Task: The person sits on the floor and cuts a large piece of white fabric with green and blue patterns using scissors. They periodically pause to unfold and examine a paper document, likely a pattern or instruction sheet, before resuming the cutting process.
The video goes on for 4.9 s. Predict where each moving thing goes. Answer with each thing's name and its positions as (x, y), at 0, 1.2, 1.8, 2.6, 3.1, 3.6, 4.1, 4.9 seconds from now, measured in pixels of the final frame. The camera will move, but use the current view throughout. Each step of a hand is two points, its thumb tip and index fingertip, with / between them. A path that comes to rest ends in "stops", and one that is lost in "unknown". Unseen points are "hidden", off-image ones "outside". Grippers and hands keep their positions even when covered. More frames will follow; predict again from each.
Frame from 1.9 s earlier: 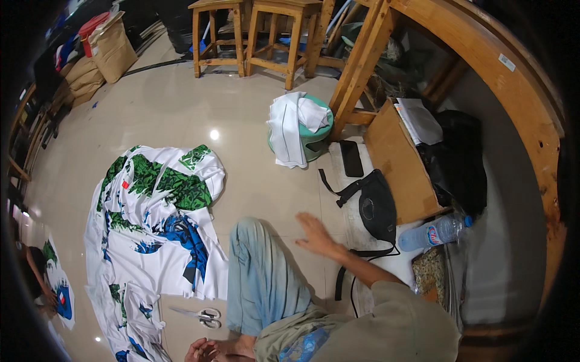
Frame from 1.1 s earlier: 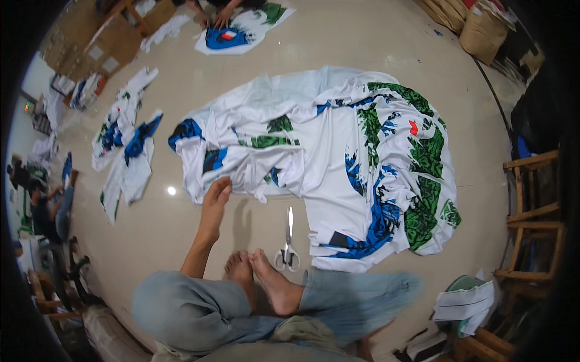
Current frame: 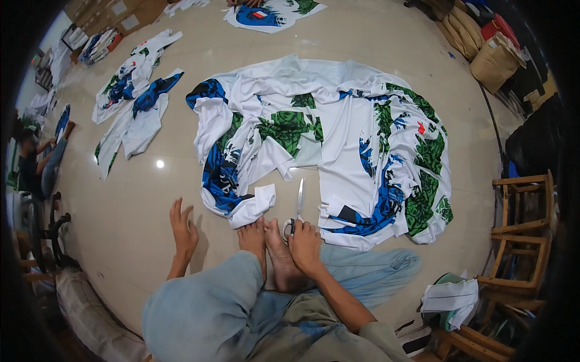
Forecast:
white-handled scissors: (298, 214) (408, 197) (353, 95) (355, 95) (362, 105) (341, 175) (357, 193) (375, 176)
large white fabric with green and blue print: (322, 145) (329, 130) (322, 121) (307, 105) (315, 116) (315, 116) (320, 121) (315, 123)
left hand: (191, 225)/(194, 210) (235, 171)/(226, 151) (237, 106)/(241, 94) (264, 95)/(257, 77) (277, 97)/(270, 78) (275, 181)/(274, 172) (301, 168)/(294, 140) (288, 163)/(264, 137)
right hand: (291, 235)/(298, 222) (400, 209)/(414, 199) (366, 108)/(364, 92) (355, 111)/(361, 96) (363, 121)/(371, 106) (340, 195)/(348, 179) (353, 209)/(363, 200) (369, 187)/(382, 181)

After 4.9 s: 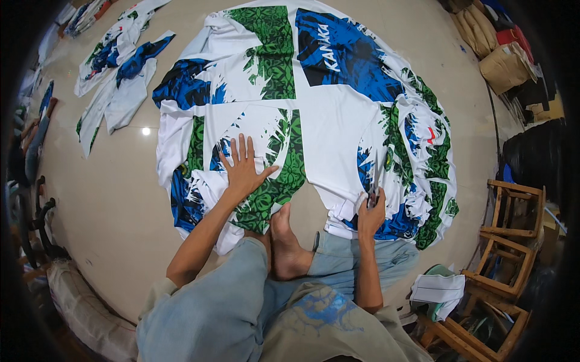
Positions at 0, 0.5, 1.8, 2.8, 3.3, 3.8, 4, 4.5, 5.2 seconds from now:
white-handled scissors: (373, 186) (313, 228) (306, 208) (304, 190) (304, 182) (304, 169) (303, 168) (303, 155) (302, 146)
left hand: (276, 168)/(247, 137) (286, 197)/(258, 155) unknown
right hand: (365, 196)/(380, 189) (313, 239)/(308, 229) (299, 215)/(304, 205) (299, 197)/(302, 188) (298, 187)/(302, 179) (298, 175)/(301, 170) (297, 175)/(301, 168) (298, 161)/(299, 157) (296, 152)/(297, 148)

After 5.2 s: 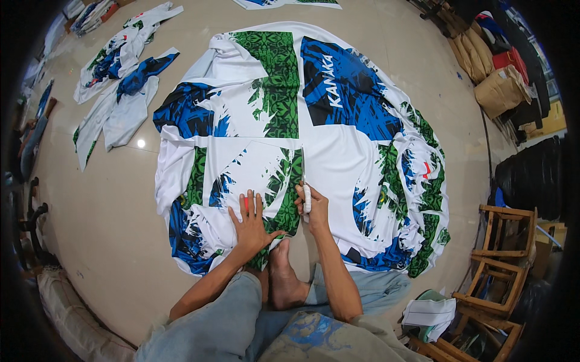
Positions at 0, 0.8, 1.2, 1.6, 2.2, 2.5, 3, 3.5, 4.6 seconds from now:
white-handled scissors: (304, 182) (306, 171) (309, 166) (303, 161) (303, 153) (304, 151) (302, 144) (302, 135) (387, 231)
large white fabric with green and blue print: hidden hidden hidden (302, 142) (302, 141) (301, 141) (300, 140) (301, 139) (310, 170)
right hand: (298, 188)/(298, 183) (300, 178)/(300, 174) (303, 172)/(302, 170) (296, 167)/(296, 165) (296, 157)/(295, 157) (298, 155)/(296, 156) (296, 146)/(294, 148) (295, 136)/(293, 139) (378, 241)/(392, 230)

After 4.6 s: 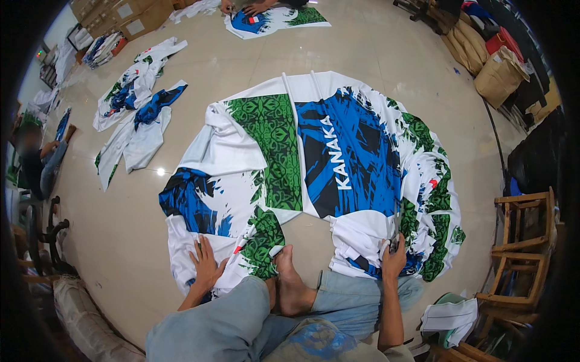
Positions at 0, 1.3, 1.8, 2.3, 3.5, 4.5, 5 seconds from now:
white-handled scissors: (396, 235) (346, 91) (355, 96) (353, 91) (309, 249) (307, 222) (307, 222)
large white fabric with green and blue print: (313, 181) (301, 159) (304, 161) (302, 161) (301, 174) stops
left hand: (225, 246)/(200, 222) (238, 106)/(232, 92) (236, 94)/(233, 87) (264, 114)/(253, 97) (283, 222)/(282, 206) (280, 226)/(281, 211) (280, 227)/(281, 212)
right hand: (388, 246)/(401, 235) (347, 103)/(354, 89) (354, 105)/(362, 93) (353, 102)/(361, 91) (309, 256)/(306, 247) (301, 229)/(306, 220) (302, 228)/(307, 220)

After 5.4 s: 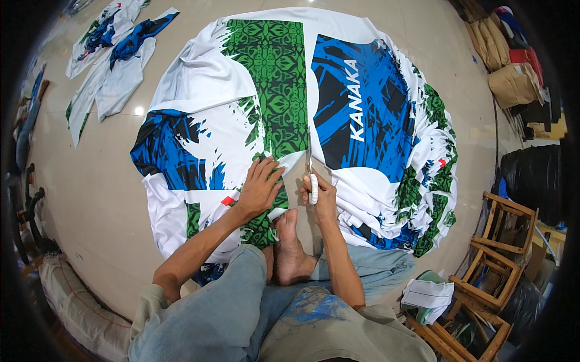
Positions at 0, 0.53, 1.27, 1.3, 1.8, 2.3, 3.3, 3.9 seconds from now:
white-handled scissors: (311, 170) (312, 156) (314, 139) (315, 138) (312, 127) (313, 112) (313, 87) (312, 73)
right hand: (305, 177)/(307, 168) (307, 164)/(307, 156) (307, 146)/(307, 141) (307, 144)/(307, 139) (306, 132)/(305, 129) (306, 117)/(305, 115) (307, 90)/(303, 94) (305, 75)/(303, 79)

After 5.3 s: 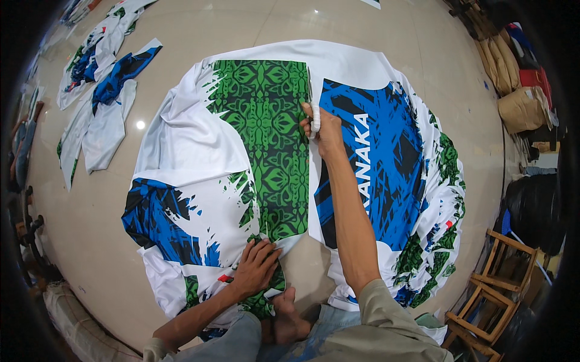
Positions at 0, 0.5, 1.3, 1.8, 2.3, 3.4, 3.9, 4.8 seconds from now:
white-handled scissors: (312, 103) (312, 94) (312, 74) (311, 62) (289, 103) (355, 289) (360, 292) (401, 285)
large white fabric with green and blue print: (314, 176) (314, 175) (318, 176) (323, 174) (383, 167) stops
smaller green and blue printed fabric piece: hidden hidden hidden hidden (212, 187) (161, 281) hidden hidden
left hand: (274, 266)/(280, 251) (274, 267)/(279, 251) (274, 268)/(281, 253) (274, 269)/(280, 253) (260, 249)/(259, 231) (120, 249)/(122, 238) (73, 148)/(63, 94) (276, 295)/(263, 273)
right hand: (306, 105)/(304, 109) (306, 95)/(303, 99) (306, 71)/(304, 78) (304, 59)/(303, 65) (282, 101)/(281, 110) (353, 298)/(346, 297) (357, 298)/(354, 298) (398, 293)/(398, 284)

